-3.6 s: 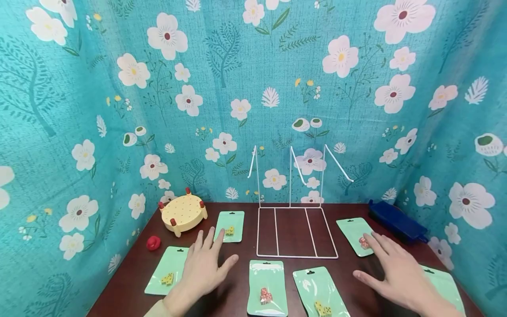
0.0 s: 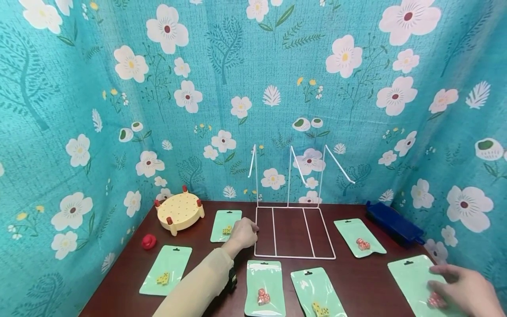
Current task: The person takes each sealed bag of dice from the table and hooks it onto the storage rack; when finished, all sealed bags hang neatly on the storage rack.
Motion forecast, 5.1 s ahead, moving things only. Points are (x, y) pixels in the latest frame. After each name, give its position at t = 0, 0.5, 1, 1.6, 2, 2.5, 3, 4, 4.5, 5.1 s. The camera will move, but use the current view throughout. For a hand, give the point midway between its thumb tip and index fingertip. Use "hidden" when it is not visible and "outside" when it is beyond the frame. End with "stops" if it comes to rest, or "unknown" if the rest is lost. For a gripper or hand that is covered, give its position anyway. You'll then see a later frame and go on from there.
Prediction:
green sealed bag of red dice: (420, 287) (423, 278) (407, 261) (390, 239) (382, 229) (374, 219) (364, 212) (350, 202) (342, 195) (339, 187)
right hand: (438, 284) (436, 273) (422, 250) (405, 227) (398, 219) (390, 210) (383, 205) (370, 197) (362, 188) (358, 181)

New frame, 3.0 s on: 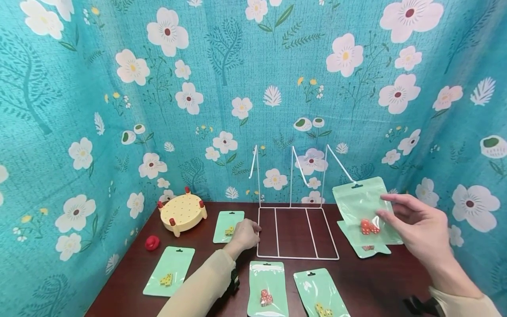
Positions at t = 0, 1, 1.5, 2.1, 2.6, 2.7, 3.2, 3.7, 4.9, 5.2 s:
green sealed bag of red dice: (366, 212) (353, 202) (345, 195) (341, 187) (338, 180) (336, 178) (333, 172) (330, 170) stops
right hand: (386, 205) (373, 197) (364, 188) (360, 181) (356, 174) (355, 172) (351, 164) (347, 164) (363, 201) (369, 221)

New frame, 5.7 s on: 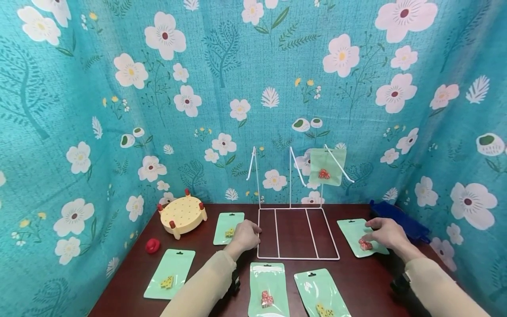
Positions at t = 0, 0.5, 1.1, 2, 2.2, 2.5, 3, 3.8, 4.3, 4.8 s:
green sealed bag of red dice: (360, 238) (361, 237) (359, 237) (358, 235) (359, 233) (361, 231) (363, 232) (363, 233) (363, 230) (365, 219)
right hand: (369, 233) (369, 234) (373, 231) (373, 227) (373, 225) (375, 223) (378, 222) (379, 220) (380, 217) (386, 208)

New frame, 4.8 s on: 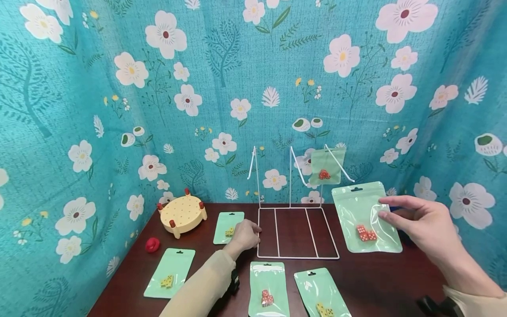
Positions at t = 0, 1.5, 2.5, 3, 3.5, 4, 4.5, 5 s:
green sealed bag of red dice: (366, 217) (351, 196) (337, 181) (334, 176) (331, 173) (328, 168) stops
right hand: (386, 207) (370, 186) (356, 172) (353, 167) (350, 168) (352, 206) (328, 271) (325, 285)

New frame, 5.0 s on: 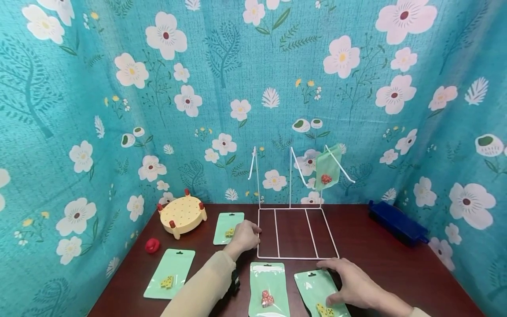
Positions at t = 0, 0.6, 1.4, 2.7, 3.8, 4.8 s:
green sealed bag of yellow dice: (321, 296) (321, 299) (322, 291) (321, 276) (316, 237) (309, 210)
right hand: (325, 286) (327, 294) (328, 284) (327, 265) (331, 225) (328, 198)

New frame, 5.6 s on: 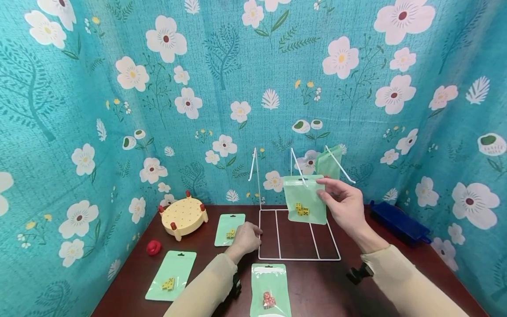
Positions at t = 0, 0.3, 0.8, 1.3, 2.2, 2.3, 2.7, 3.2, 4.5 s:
green sealed bag of yellow dice: (305, 199) (302, 194) (300, 186) (298, 183) (297, 176) stops
left hand: (264, 238) (265, 238) (265, 238) (265, 238) (265, 239) (265, 238) (265, 238) (265, 238) (268, 285)
right hand: (322, 187) (319, 181) (316, 172) (315, 169) (321, 176) (327, 181) (339, 220) (340, 244) (340, 246)

